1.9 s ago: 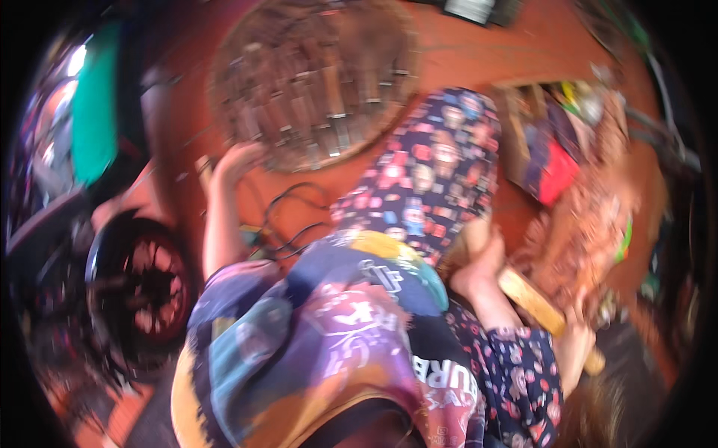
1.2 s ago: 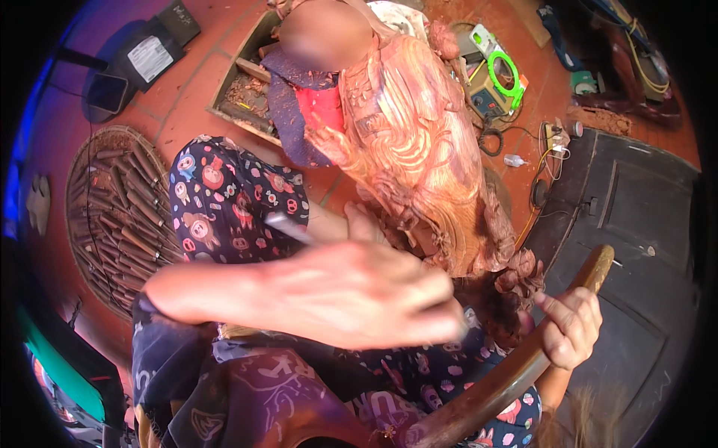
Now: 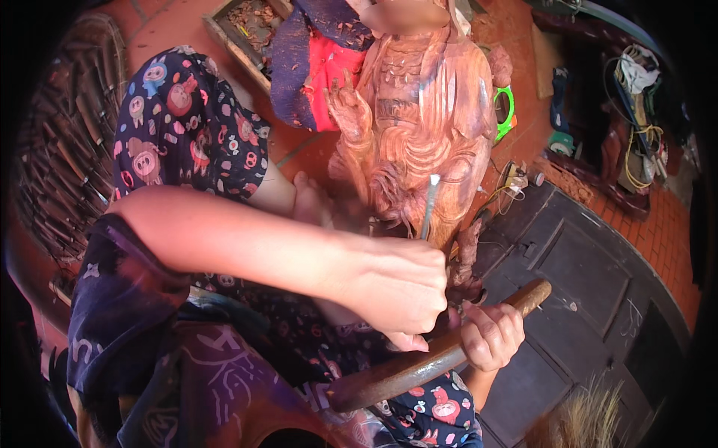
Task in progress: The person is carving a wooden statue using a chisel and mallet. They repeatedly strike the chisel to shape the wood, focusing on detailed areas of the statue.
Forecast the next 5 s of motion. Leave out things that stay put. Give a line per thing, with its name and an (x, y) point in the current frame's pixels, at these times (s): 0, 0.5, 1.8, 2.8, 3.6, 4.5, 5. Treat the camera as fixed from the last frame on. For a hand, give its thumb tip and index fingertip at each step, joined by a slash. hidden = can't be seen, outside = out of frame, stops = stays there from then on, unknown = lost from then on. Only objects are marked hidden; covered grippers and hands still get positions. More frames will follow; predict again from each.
long wooden mallet: (447, 353) (405, 341) (391, 321) (397, 317) (428, 370) (434, 363) (437, 365)
narrow wood-handled chisel: hidden hidden hidden (77, 204) (359, 209) (412, 238) (426, 245)
left hand: (402, 349)/(392, 303) (45, 171)/(39, 166) (61, 233)/(55, 235) (65, 192)/(67, 196) (315, 210)/(332, 182) (380, 346)/(382, 305) (388, 357)/(396, 317)
right hand: (455, 305)/(466, 326) (420, 348)/(413, 319) (396, 312)/(383, 294) (306, 275)/(294, 249) (431, 331)/(444, 338) (437, 325)/(446, 344) (441, 326)/(453, 345)

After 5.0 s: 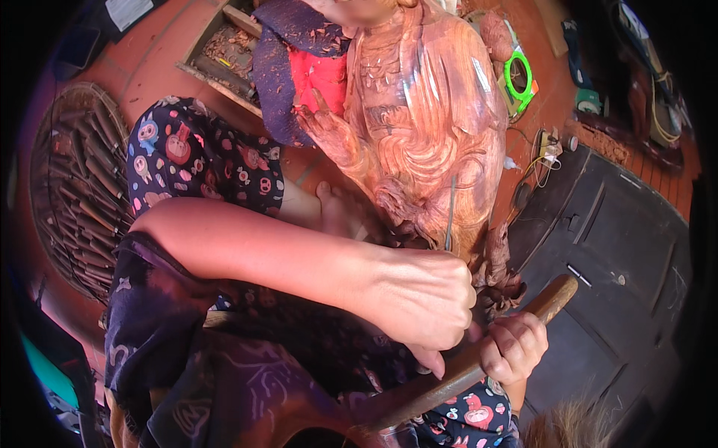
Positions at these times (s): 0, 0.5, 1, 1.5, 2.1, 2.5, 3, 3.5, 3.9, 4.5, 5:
long wooden mallet: (471, 365) (464, 358) (488, 346) (502, 336) (515, 335) (519, 336) (517, 328) (507, 346) (500, 339) (507, 337) (504, 325)
narrow wood-handled chisel: (448, 243) (437, 217) (442, 206) (445, 199) (458, 196) (456, 194) (455, 189) (442, 216) (447, 204) (447, 201) (449, 192)
left hand: (419, 363)/(424, 322) (410, 339)/(406, 298) (430, 339)/(421, 295) (439, 340)/(427, 290) (447, 336)/(438, 287) (449, 337)/(437, 284) (451, 332)/(438, 284) (429, 338)/(418, 298) (449, 336)/(428, 292) (447, 333)/(428, 289) (434, 320)/(420, 278)
right hand: (475, 323)/(486, 344) (469, 314)/(478, 334) (501, 300)/(510, 322) (529, 287)/(540, 307) (532, 282)/(547, 301) (534, 285)/(551, 304) (536, 276)/(551, 292) (523, 296)/(541, 310) (514, 290)/(535, 307) (525, 285)/(540, 303) (528, 287)/(541, 298)

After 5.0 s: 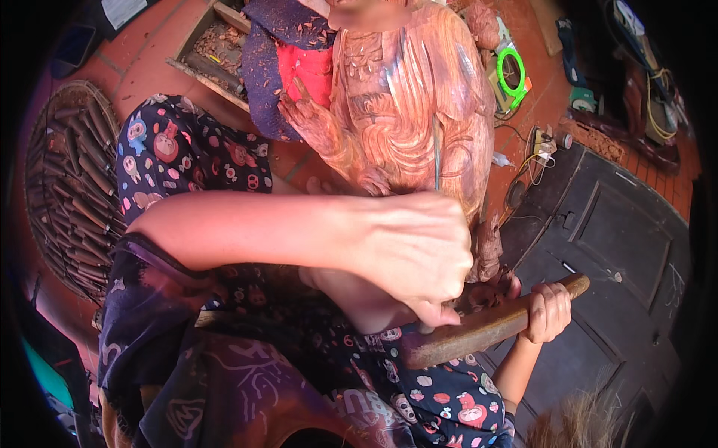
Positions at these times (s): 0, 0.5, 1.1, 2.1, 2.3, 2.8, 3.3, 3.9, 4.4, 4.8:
long wooden mallet: (497, 324) (497, 345) (505, 337) (516, 340) (514, 333) (518, 335) (505, 346) (498, 353) stops
narrow wood-handled chisel: (438, 186) (437, 200) (446, 191) (453, 183) (450, 179) (460, 176) (456, 213) (439, 199) (441, 200) (436, 202)
left hand: (423, 318)/(408, 275) (435, 336)/(416, 292) (443, 336)/(425, 288) (454, 333)/(433, 283) (456, 327)/(432, 279) (460, 322)/(442, 275) (440, 341)/(429, 297) (416, 347)/(406, 294) (421, 340)/(411, 292) (416, 343)/(406, 298)
right hand: (522, 284)/(535, 296) (514, 303)/(533, 309) (525, 289)/(542, 302) (528, 287)/(546, 301) (523, 280)/(544, 292) (526, 282)/(544, 292) (519, 291)/(539, 304) (511, 303)/(532, 320) (515, 292)/(533, 310) (509, 298)/(530, 317)

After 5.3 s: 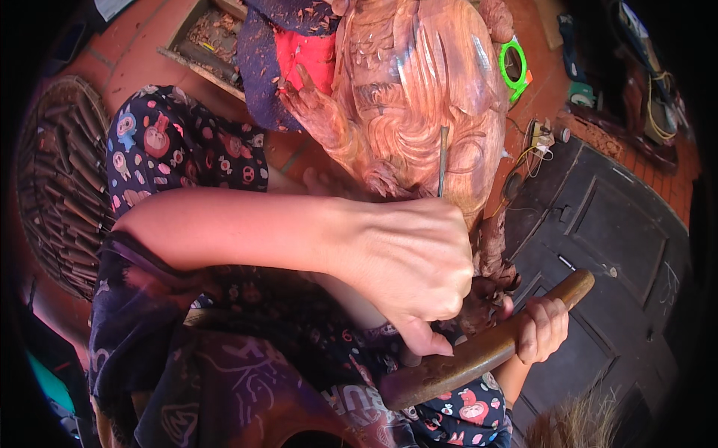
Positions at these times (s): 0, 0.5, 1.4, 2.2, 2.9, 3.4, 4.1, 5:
long wooden mallet: (492, 346) (505, 342) (516, 334) (516, 335) (507, 333) (511, 338) (512, 343) (518, 335)
narrow wood-handled chisel: (441, 192) (450, 188) (461, 181) (466, 169) (459, 207) (471, 183) (476, 173) (465, 173)
left hand: (418, 345)/(406, 294) (432, 341)/(419, 287) (460, 335)/(440, 281) (472, 325)/(450, 271) (451, 339)/(433, 295) (472, 329)/(450, 281) (488, 330)/(465, 280) (474, 335)/(446, 278)
right hand: (507, 295)/(528, 313) (525, 291)/(541, 310) (542, 301)/(547, 299) (527, 279)/(546, 291) (524, 281)/(540, 293) (527, 286)/(540, 294) (532, 293)/(540, 299) (535, 279)/(537, 288)

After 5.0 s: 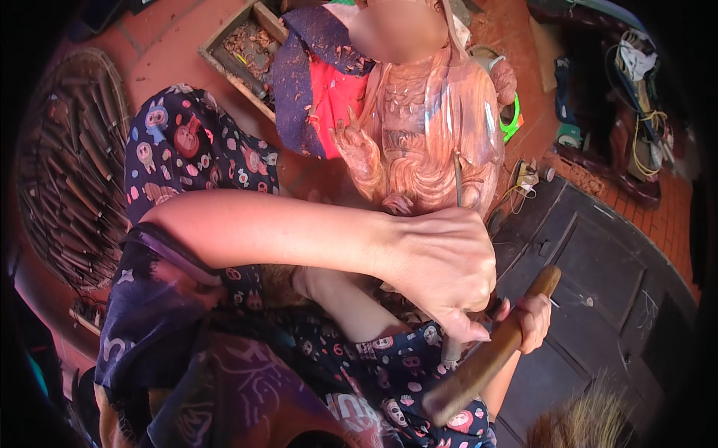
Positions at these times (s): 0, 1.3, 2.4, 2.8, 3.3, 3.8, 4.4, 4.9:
narrow wood-handled chisel: (460, 202) (454, 214) (459, 200) (455, 193) (459, 192) (459, 187) (464, 176) (456, 216)
left hand: (463, 339)/(439, 290) (448, 331)/(431, 292) (452, 335)/(430, 287) (452, 334)/(429, 285) (459, 333)/(436, 284) (464, 330)/(440, 279) (473, 311)/(447, 268) (457, 343)/(437, 300)
right hand: (514, 297)/(515, 305) (528, 285)/(524, 296) (525, 295)/(525, 312) (521, 296)/(521, 315) (526, 297)/(525, 311) (533, 271)/(543, 294) (512, 282)/(522, 301) (501, 307)/(518, 317)

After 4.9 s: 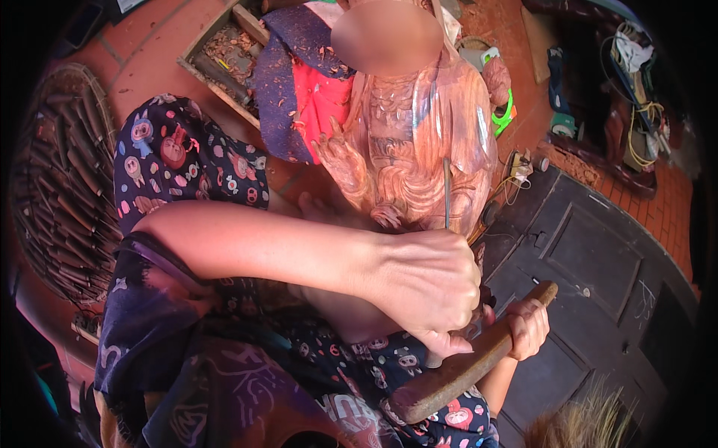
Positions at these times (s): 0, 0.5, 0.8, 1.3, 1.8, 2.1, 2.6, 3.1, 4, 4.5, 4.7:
long wooden mallet: (481, 354) (477, 352) (485, 356) (483, 354) (488, 349) (485, 344) (484, 351) (489, 348) (497, 343) (498, 336) (503, 351)
narrow wood-handled chisel: (447, 224) (445, 211) (451, 220) (448, 211) (446, 204) (447, 195) (447, 211) (451, 201) (450, 194) (448, 185) (459, 189)
left hand: (449, 348)/(429, 307) (448, 339)/(426, 298) (457, 348)/(431, 306) (448, 346)/(425, 302) (450, 342)/(425, 295) (451, 338)/(425, 292) (454, 347)/(428, 302) (464, 343)/(435, 298) (458, 334)/(430, 288) (457, 327)/(429, 280) (462, 333)/(437, 285)
right hand: (494, 308)/(511, 317) (492, 306)/(509, 313) (495, 306)/(516, 315) (493, 304)/(514, 317) (498, 302)/(517, 305) (510, 308)/(517, 309) (518, 291)/(522, 305) (523, 283)/(523, 308) (548, 269)/(538, 290) (550, 267)/(536, 291) (555, 280)/(542, 298)

